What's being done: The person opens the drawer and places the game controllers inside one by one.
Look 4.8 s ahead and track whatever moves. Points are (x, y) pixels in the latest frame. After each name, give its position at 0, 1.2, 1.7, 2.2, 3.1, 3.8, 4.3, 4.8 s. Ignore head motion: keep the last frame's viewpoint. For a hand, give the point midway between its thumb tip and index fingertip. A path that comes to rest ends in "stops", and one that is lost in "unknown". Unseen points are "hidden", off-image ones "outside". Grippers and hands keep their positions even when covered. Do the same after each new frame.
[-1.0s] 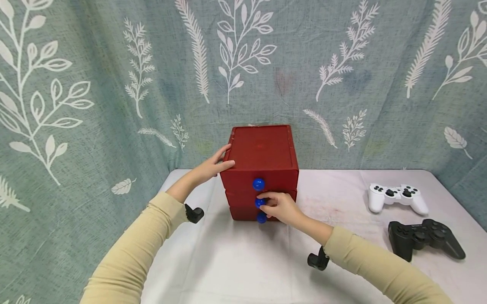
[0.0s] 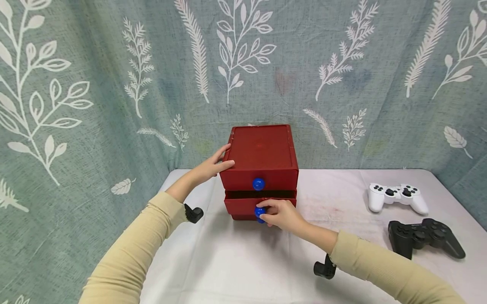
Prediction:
red drawer with blue knob: (259, 207) (259, 217) (259, 222) (259, 227) stops
right hand: (249, 212) (248, 229) (248, 236) (246, 244) (250, 275) (277, 255) (300, 237) (329, 212)

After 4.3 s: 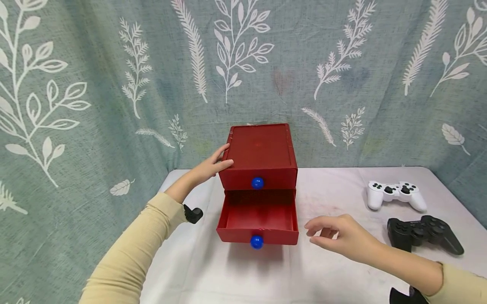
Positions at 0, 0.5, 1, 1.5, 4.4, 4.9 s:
black game controller: (422, 231) (422, 231) (422, 231) (422, 231) (401, 228) (392, 226)
right hand: (299, 236) (328, 211) (363, 190) (393, 191) (399, 229) (387, 227)

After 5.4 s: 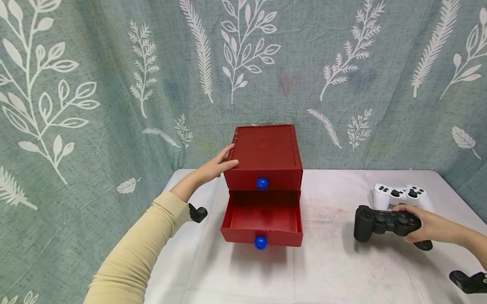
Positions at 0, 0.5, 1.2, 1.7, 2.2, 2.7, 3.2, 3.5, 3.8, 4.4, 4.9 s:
black game controller: (390, 223) (378, 214) (364, 208) (348, 208) (331, 209) (313, 206) (297, 208) (289, 208) (281, 207) (266, 207) (262, 208)
right hand: (385, 223) (376, 215) (362, 207) (347, 208) (331, 211) (314, 210) (299, 211) (291, 211) (285, 209) (269, 207) (263, 207)

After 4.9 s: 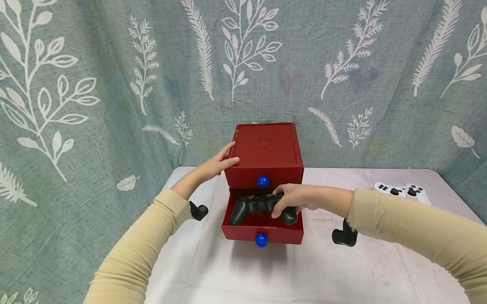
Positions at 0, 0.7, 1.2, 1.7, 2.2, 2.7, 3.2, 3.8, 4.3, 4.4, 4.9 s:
right hand: (264, 206) (260, 209) (262, 211) (263, 210) (265, 208) (266, 204) (268, 202) (259, 217) (257, 239) (257, 242) (253, 246)

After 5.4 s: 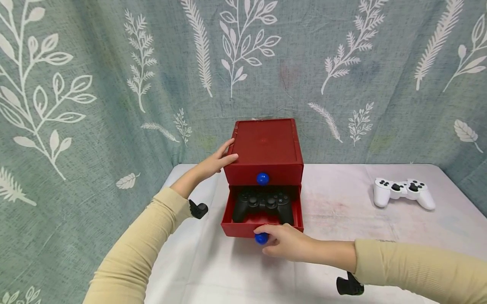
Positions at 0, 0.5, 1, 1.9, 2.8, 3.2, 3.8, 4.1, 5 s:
red drawer with blue knob: (262, 224) (263, 223) (263, 221) (262, 220) (263, 212) (264, 206) (265, 199) (265, 196) (264, 194)
right hand: (249, 242) (249, 237) (250, 235) (249, 233) (251, 221) (254, 213) (254, 203) (254, 200) (254, 197)

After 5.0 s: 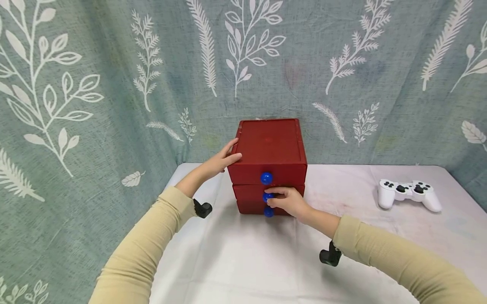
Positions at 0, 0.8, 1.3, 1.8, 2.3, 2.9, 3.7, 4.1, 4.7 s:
red drawer with blue knob: (269, 209) (269, 209) (269, 209) (269, 209) (269, 208) (269, 209) (269, 216) (268, 221) (269, 227)
right hand: (257, 196) (257, 208) (259, 214) (258, 213) (257, 212) (258, 212) (256, 225) (256, 232) (256, 239)

